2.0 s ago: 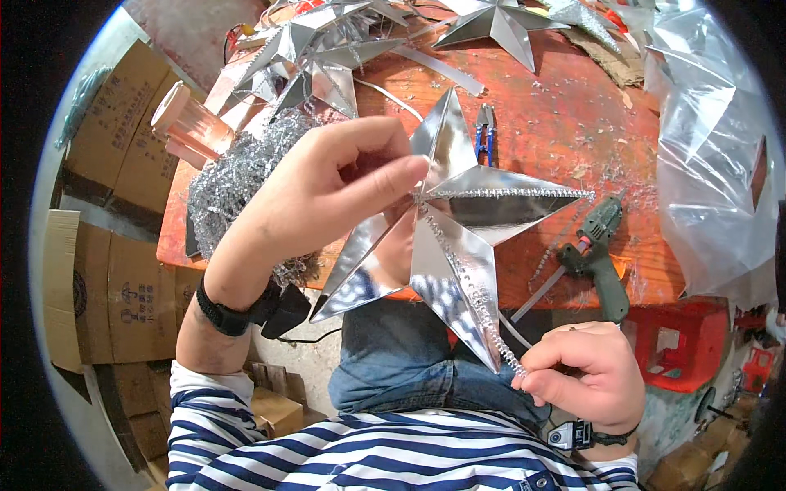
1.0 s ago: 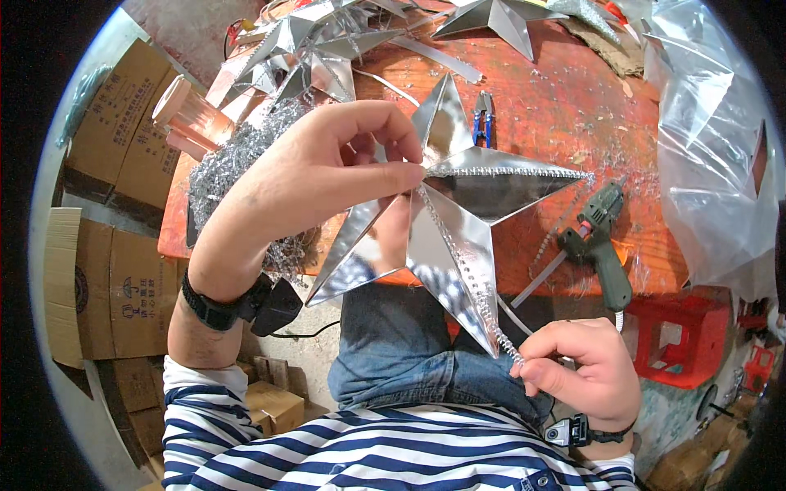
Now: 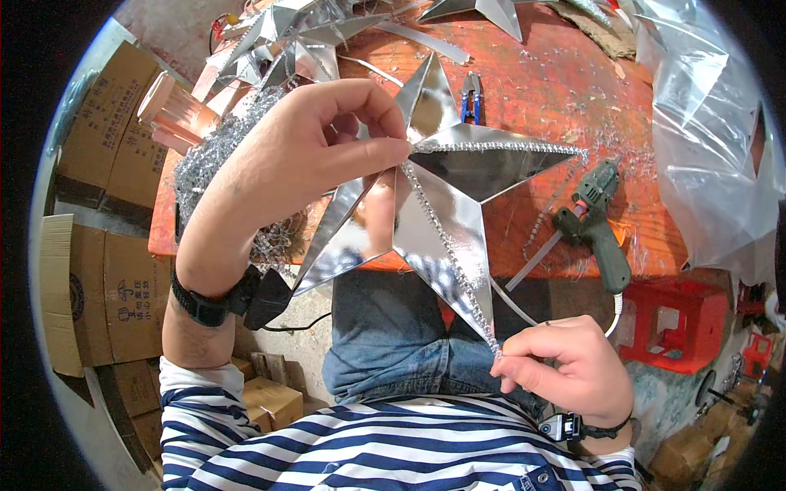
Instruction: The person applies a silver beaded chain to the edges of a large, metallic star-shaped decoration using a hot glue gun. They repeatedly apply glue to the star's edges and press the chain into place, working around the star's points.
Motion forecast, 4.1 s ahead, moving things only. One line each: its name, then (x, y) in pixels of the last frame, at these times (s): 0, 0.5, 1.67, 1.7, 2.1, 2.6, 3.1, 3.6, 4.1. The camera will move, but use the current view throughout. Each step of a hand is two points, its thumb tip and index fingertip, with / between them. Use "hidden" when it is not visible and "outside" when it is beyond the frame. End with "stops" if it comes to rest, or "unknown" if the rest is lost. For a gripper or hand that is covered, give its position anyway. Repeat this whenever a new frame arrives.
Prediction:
large silver star: (404, 160) (405, 158) (403, 158) (403, 158) (418, 163) (420, 165) (406, 169) (419, 172) (420, 173)
dark green hot glue gun: (592, 216) (592, 216) (595, 217) (595, 216) (658, 193) (544, 219) (543, 228) (568, 291) (535, 338)
silver beaded chain strand: (451, 255) (448, 251) (449, 248) (449, 248) (493, 198) (439, 162) (455, 175) (471, 189) (469, 190)
left hand: (390, 154)/(381, 146) (390, 152)/(381, 144) (303, 154)/(320, 153) (310, 184)/(321, 178) (403, 331)/(393, 301) (328, 341)/(318, 292) (245, 281)/(244, 224) (254, 275)/(252, 223) (267, 288)/(269, 244)
right hand: (504, 374)/(502, 366) (500, 362)/(496, 361) (602, 248)/(627, 210) (600, 253)/(622, 212) (660, 254)/(672, 198) (582, 404)/(590, 202) (566, 354)/(575, 221) (589, 357)/(585, 264) (545, 395)/(565, 293)

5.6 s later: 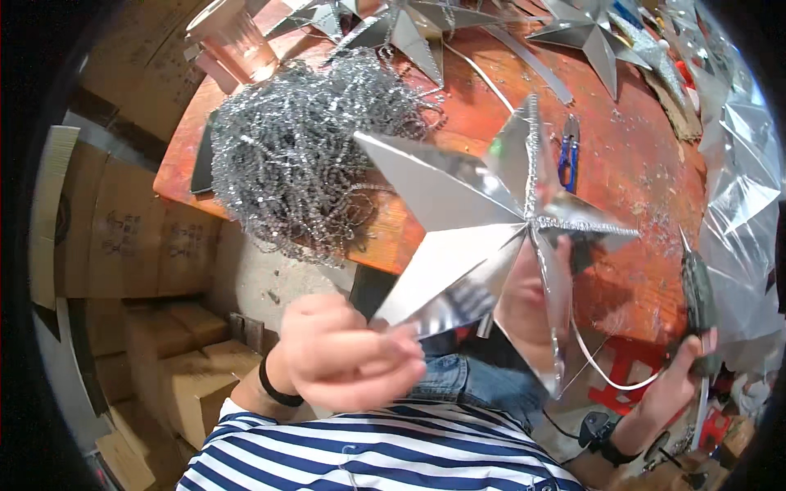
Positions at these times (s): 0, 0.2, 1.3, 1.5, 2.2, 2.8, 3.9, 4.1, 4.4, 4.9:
dark green hot glue gun: (699, 304) (685, 281) (654, 273) stops
silver beaded chain strand: (586, 227) (586, 218) (584, 197) stops
silver beaded chain strand: hidden hidden hidden hidden (632, 359) (607, 324) (591, 311) (587, 306) stops
left hand: (402, 342)/(422, 365) (424, 377)/(443, 392) unknown
right hand: (692, 342)/(701, 321) (671, 309)/(688, 294) (712, 318)/(717, 291) (709, 414)/(770, 309) (663, 399)/(639, 348) (648, 370)/(636, 372) (628, 380)/(624, 375) stops

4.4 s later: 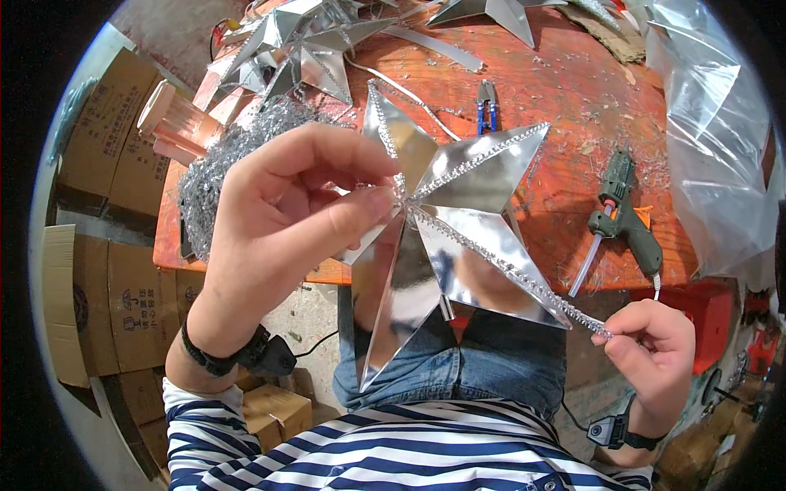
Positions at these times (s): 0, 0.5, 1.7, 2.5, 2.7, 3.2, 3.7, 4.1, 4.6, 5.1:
left hand: (379, 195)/(383, 167) (387, 204)/(389, 165) (411, 201)/(417, 130) (392, 205)/(405, 181) (388, 287)/(399, 189) (379, 175)/(384, 155) (400, 201)/(390, 188) (406, 194)/(398, 188) (403, 186)/(400, 182) (422, 219)/(414, 182)
right hand: (607, 343)/(605, 335) (610, 342)/(608, 334) (602, 360)/(603, 351) (601, 358)/(599, 351) (598, 357)/(598, 350) (598, 359)/(596, 352) (598, 361)/(595, 360) (601, 352)/(597, 354) stops

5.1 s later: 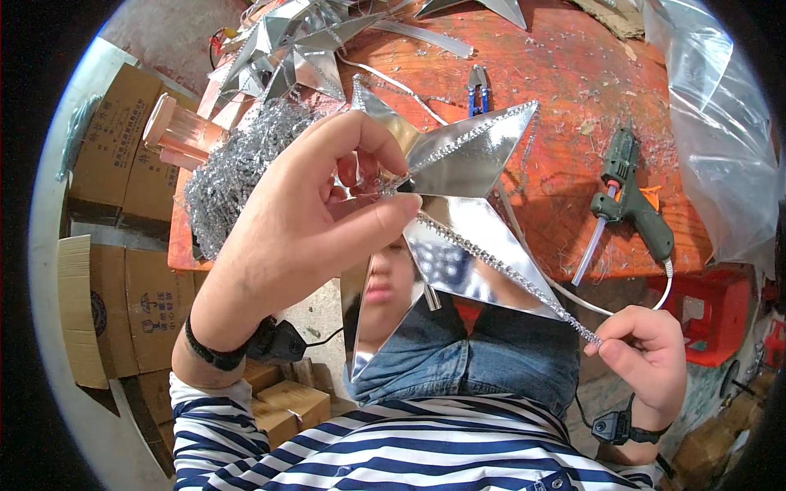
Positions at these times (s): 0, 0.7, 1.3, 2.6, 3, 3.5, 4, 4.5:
large silver star: (395, 193) (397, 194) (401, 190) (401, 188) (398, 192) (400, 196) (401, 194) (413, 201)
silver beaded chain strand: (496, 261) (493, 261) (491, 265) (480, 261) (480, 258) (491, 253) (493, 249) (500, 255)
left hand: (403, 210)/(394, 174) (392, 179)/(388, 179) (394, 195)/(385, 176) (394, 193)/(388, 173) (399, 198)/(384, 170) (401, 201)/(389, 150) (377, 158)/(394, 137) (119, 257)/(227, 173)
right hand: (600, 349)/(596, 347) (598, 348)/(594, 347) (596, 344)/(593, 346) (574, 341)/(576, 342) (561, 330)/(560, 318) (522, 317)/(550, 219) (515, 308)/(528, 237) (529, 310)/(530, 237)

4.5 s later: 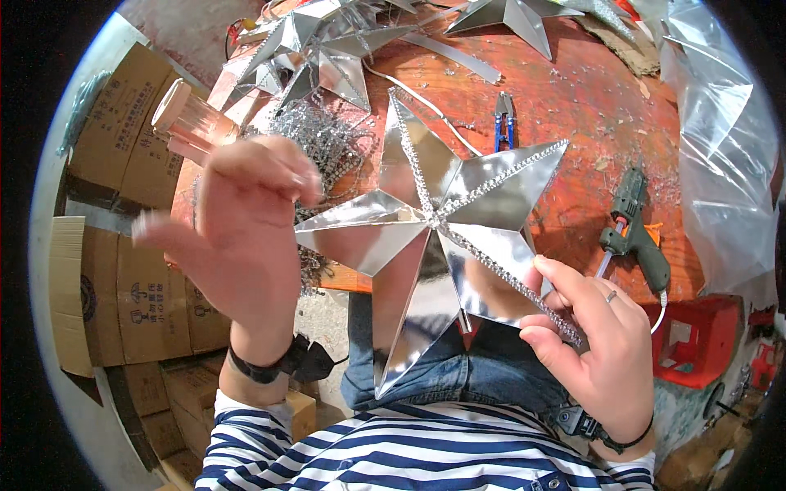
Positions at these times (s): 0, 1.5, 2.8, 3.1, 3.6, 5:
large silver star: (435, 221) (439, 221) (449, 210) (463, 220) stops
dark green hot glue gun: (632, 227) (632, 227) (646, 239) (674, 240) (601, 301) (620, 388)
silver beaded chain strand: (502, 178) (502, 178) (489, 152) stops
silver beaded chain strand: (508, 277) (508, 278) (533, 238) (541, 230) stops
left hand: (132, 261)/(266, 179) (421, 446)/(442, 328) (299, 247)/(311, 254) (288, 244)/(301, 262) (331, 215)/(329, 207) (325, 220)/(307, 218)
right hand: (542, 333)/(550, 267) (536, 336)/(550, 266) (655, 270)/(663, 226) (671, 292)/(678, 229) (613, 328)/(614, 271) (633, 406)/(640, 354)

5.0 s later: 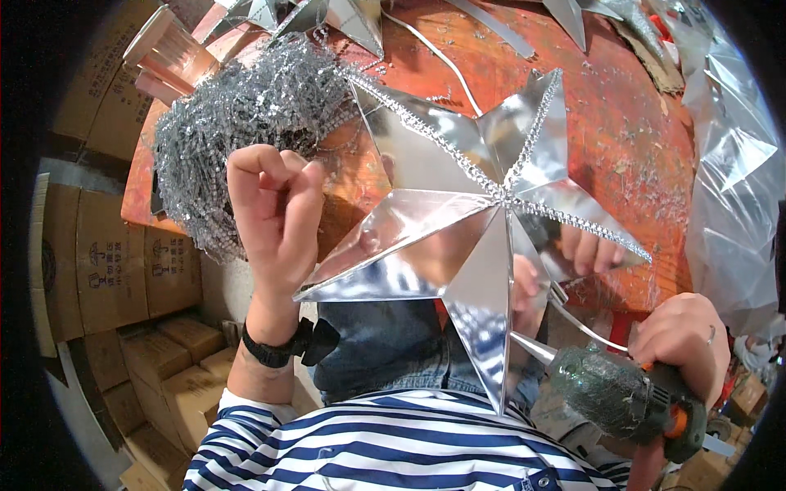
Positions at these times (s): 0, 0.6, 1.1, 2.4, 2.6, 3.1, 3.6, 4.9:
large silver star: (504, 198) (504, 198) (504, 198) (486, 177) (485, 159) (480, 164) stops
dark green hot glue gun: (620, 395) (603, 444) (649, 397) (636, 259) stops
silver beaded chain strand: (533, 133) (533, 133) (533, 133) (436, 90) (405, 92) (388, 100) stops
silver beaded chain strand: (582, 225) (582, 225) (582, 225) (543, 126) (516, 91) stops
silver beaded chain strand: hidden hidden hidden hidden hidden hidden (334, 309) (604, 442)
left hand: (313, 177)/(292, 173) (311, 172)/(300, 146) (266, 196)/(255, 191) (441, 393)/(441, 386) (490, 385)/(493, 378) (262, 355)/(267, 344) (303, 325)/(252, 265) (554, 461)/(537, 448)
right hand: (627, 412)/(639, 363) (617, 452)/(632, 396) (631, 411)/(638, 371) (678, 307)/(676, 261) (534, 441)/(562, 425) (323, 299)/(332, 292) (393, 351)/(400, 350) (628, 463)/(630, 443)

